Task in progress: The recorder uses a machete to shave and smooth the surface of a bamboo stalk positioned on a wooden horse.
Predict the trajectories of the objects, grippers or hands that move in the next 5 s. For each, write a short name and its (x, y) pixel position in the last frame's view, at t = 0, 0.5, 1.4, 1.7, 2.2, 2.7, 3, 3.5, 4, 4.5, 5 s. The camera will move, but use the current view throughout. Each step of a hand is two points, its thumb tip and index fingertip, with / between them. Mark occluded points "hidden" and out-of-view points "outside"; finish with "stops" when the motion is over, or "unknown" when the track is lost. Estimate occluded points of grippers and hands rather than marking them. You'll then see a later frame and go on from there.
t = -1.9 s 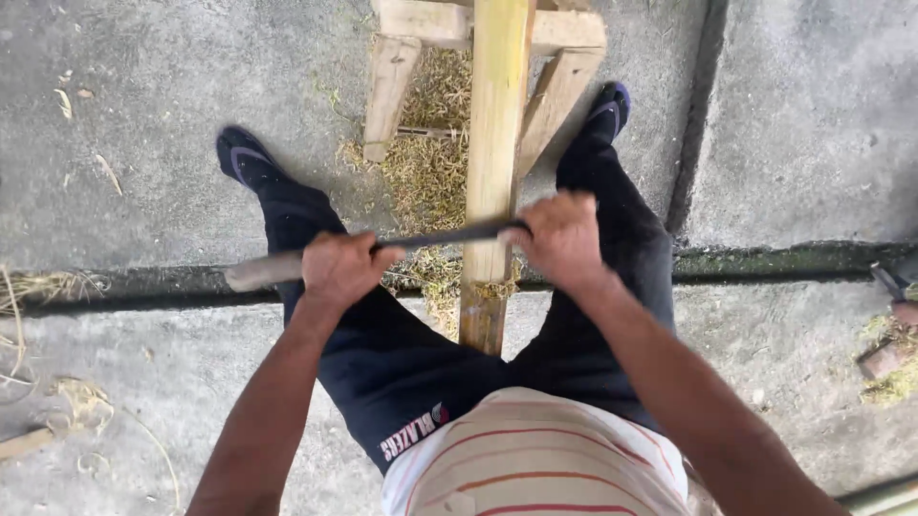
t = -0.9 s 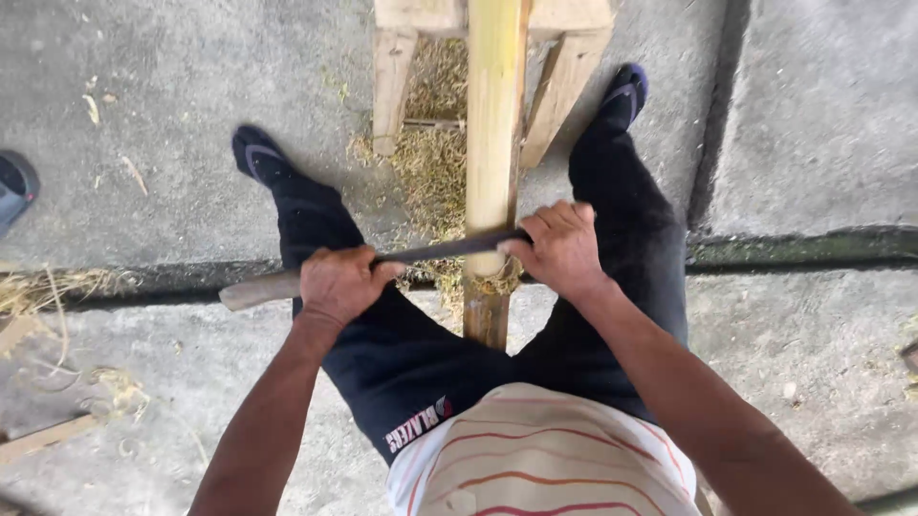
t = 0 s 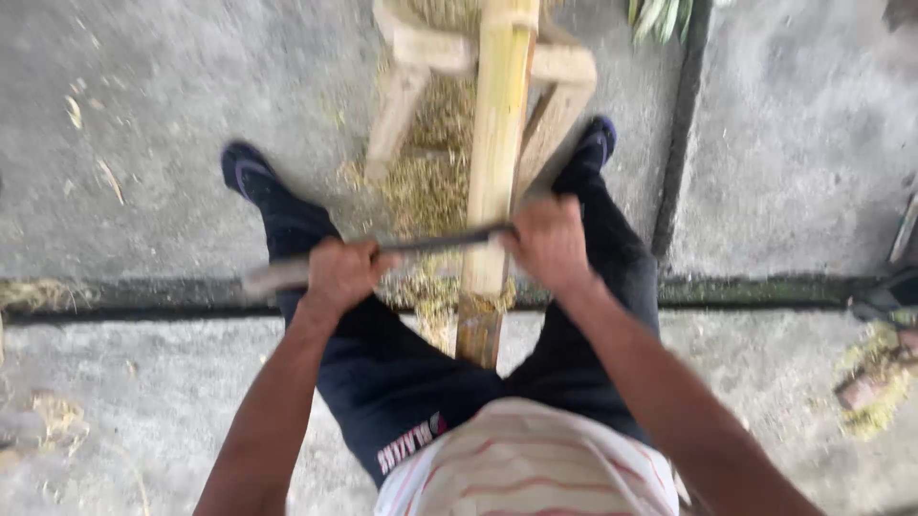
machete with wooden handle: (410, 247) (441, 257) (467, 42) (469, 47) (467, 64) (458, 41) (467, 33) (463, 81) (465, 113) (454, 110) (447, 94)
left hand: (399, 251)/(369, 254) (404, 302)/(385, 274) (409, 29)/(381, 40) (417, 27)/(394, 26) (426, 57)/(387, 55) (397, 23)/(388, 22) (411, 57)/(383, 56) (416, 70)/(378, 91) (405, 76)/(377, 90) (379, 110)/(359, 104) (361, 77)/(355, 75)
right hand: (494, 244)/(518, 234) (549, 232)/(563, 215) (613, 46)/(602, 36) (610, 71)/(604, 44) (609, 63)/(602, 35) (609, 28)/(599, 3) (608, 35)/(600, 20) (605, 44)/(597, 38) (599, 74)/(593, 66) (596, 104)/(591, 77) (589, 80)/(589, 84)

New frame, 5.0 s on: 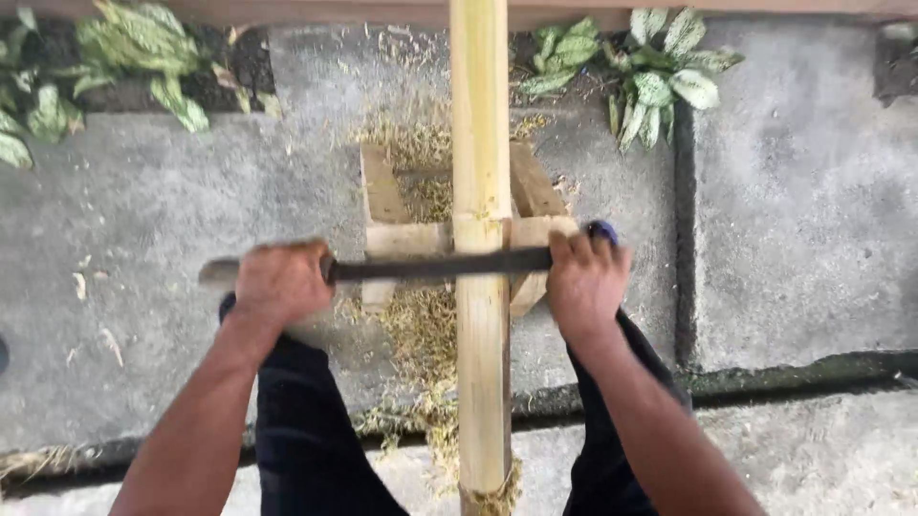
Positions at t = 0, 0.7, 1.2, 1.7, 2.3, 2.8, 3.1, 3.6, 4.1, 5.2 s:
machete with wooden handle: (413, 268) (421, 229) (419, 246) (421, 220) (418, 208) (417, 221) (416, 234) (394, 300) (326, 359) (291, 361)
left hand: (326, 265)/(321, 260) (331, 235)/(331, 238) (338, 252)/(335, 248) (340, 259)/(332, 259) (341, 248)/(337, 246) (356, 256)/(332, 239) (348, 230)/(333, 234) (359, 374)/(336, 364) (386, 421)/(391, 421) (353, 422)/(357, 418)
right hand: (559, 238)/(560, 241) (568, 202)/(557, 192) (576, 221)/(568, 200) (574, 224)/(565, 198) (573, 208)/(562, 187) (553, 207)/(561, 197) (550, 207)/(567, 192) (536, 210)/(551, 177) (477, 330)/(474, 317) (481, 331)/(498, 305)

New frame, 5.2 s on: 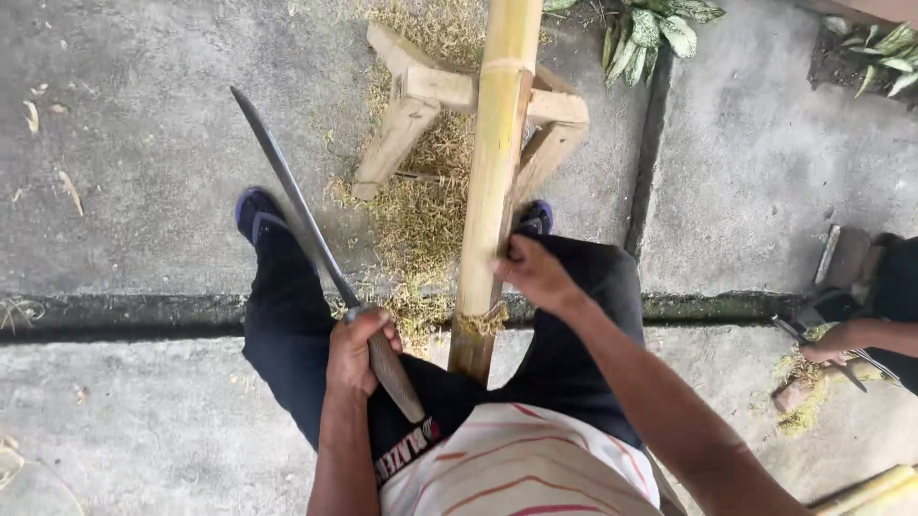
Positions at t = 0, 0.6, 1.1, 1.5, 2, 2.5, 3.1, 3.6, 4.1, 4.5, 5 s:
machete with wooden handle: (328, 261) (330, 287) (339, 280) (357, 308) (351, 319) (347, 308) (340, 309) (350, 294) (366, 300) (365, 297) (356, 252)
bamboo stalk: (496, 136) (496, 136) (496, 136) (496, 136) (496, 136) (494, 140) (505, 138) (544, 143) (539, 192) (532, 188) (525, 157)
left hand: (384, 322)/(385, 323) (380, 329)/(381, 327) (390, 329)/(390, 330) (401, 350)/(398, 353) (395, 348)/(395, 351) (385, 334)/(386, 339) (372, 354)/(366, 361) (381, 337)/(373, 347) (387, 322)/(382, 326) (391, 318)/(384, 324) (393, 294)/(379, 288)
right hand: (493, 263)/(505, 246) (520, 289)/(522, 285) (489, 350)/(463, 339) (487, 349)/(487, 347) (485, 329)/(488, 329) (473, 292)/(492, 236) (468, 313)/(509, 278) (479, 304)/(522, 265) (475, 291)/(517, 261) (476, 318)/(507, 281) (589, 272)/(611, 255)

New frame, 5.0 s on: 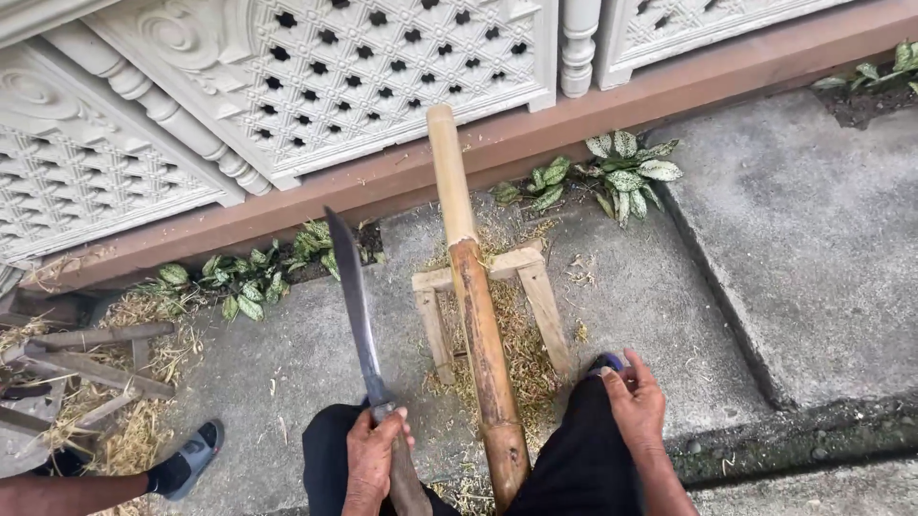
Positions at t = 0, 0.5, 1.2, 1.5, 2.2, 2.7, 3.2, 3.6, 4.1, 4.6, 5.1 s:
machete with wooden handle: (376, 387) (420, 418) (455, 318) (444, 293) (439, 283) (428, 282) (451, 296) (451, 289) (455, 293) (465, 334) (445, 321)
left hand: (405, 414)/(400, 415) (453, 472)/(452, 475) (413, 351)/(403, 344) (398, 305)/(396, 300) (394, 294)/(391, 296) (389, 295)/(388, 293) (410, 310)/(406, 309) (412, 307)/(405, 313) (406, 321)/(407, 315) (405, 342)/(405, 341) (410, 355)/(402, 342)
right hand: (603, 375)/(620, 354) (500, 305)/(510, 293) (468, 372)/(518, 340) (475, 371)/(516, 337) (476, 369)/(519, 335) (477, 370)/(518, 339) (476, 373)/(513, 347) (479, 383)/(514, 354) (488, 389)/(511, 366) (492, 382)/(521, 364) (484, 382)/(510, 359)

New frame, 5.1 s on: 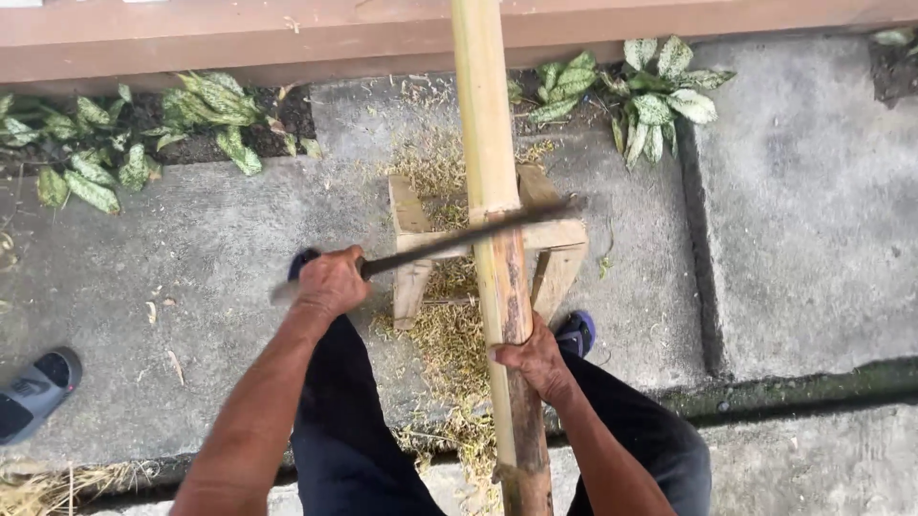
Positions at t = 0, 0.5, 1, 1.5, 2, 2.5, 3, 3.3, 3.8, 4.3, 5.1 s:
machete with wooden handle: (427, 249) (451, 285) (420, 299) (298, 445) (293, 457) (316, 471) (417, 330) (459, 307) (449, 276) (449, 270) (445, 287)
bamboo stalk: (499, 258) (522, 266) (523, 297) stops
left hand: (379, 292)/(366, 271) (394, 303)/(378, 296) (363, 325)/(355, 313) (333, 452)/(339, 449) (320, 443)/(317, 450) (345, 467)/(343, 466) (402, 364)/(400, 379) (453, 318)/(439, 324) (438, 273)/(408, 291) (437, 276)/(402, 290) (416, 283)/(391, 298)
right hand: (489, 355)/(512, 313) (489, 342)/(513, 301) (624, 388)/(634, 359) (621, 358)/(628, 338) (626, 359)/(627, 342) (619, 355)/(616, 339) (593, 326)/(592, 303) (565, 269)/(571, 217) (555, 267)/(559, 234) (552, 263)/(564, 240) (537, 255)/(546, 239)

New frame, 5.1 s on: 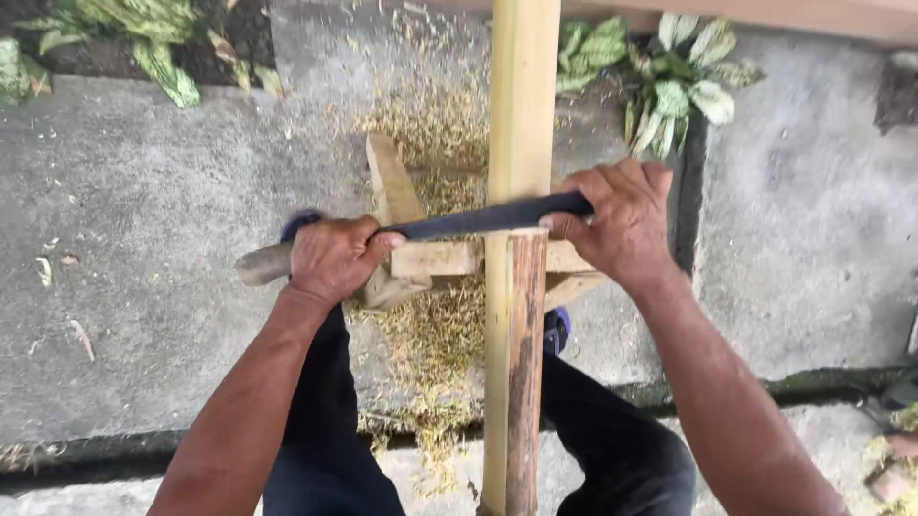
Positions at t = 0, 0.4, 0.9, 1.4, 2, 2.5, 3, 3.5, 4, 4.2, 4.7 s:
machete with wooden handle: (438, 225) (436, 191) (430, 206) (431, 211) (444, 232) (449, 234) (441, 187) (425, 222) (423, 234) (422, 208) (420, 208)
bamboo stalk: (516, 265) (516, 265) (516, 265) (516, 265) (516, 265) (532, 241) (523, 246) (620, 261) stops
left hand: (402, 216)/(371, 228) (393, 225)/(364, 226) (430, 212)/(375, 216) (429, 217)/(375, 227) (422, 234)/(375, 243) (424, 257)/(402, 272) (414, 216)/(382, 227) (431, 228)/(384, 235) (452, 228)/(403, 236) (454, 225)/(400, 237) (451, 226)/(393, 232)
right hand: (550, 199)/(565, 181) (548, 213)/(557, 198) (550, 196)/(570, 183) (552, 200)/(564, 196) (560, 199)/(571, 194) (495, 355)/(520, 289) (487, 342)/(520, 301) (550, 190)/(568, 157) (546, 207)/(560, 183) stops

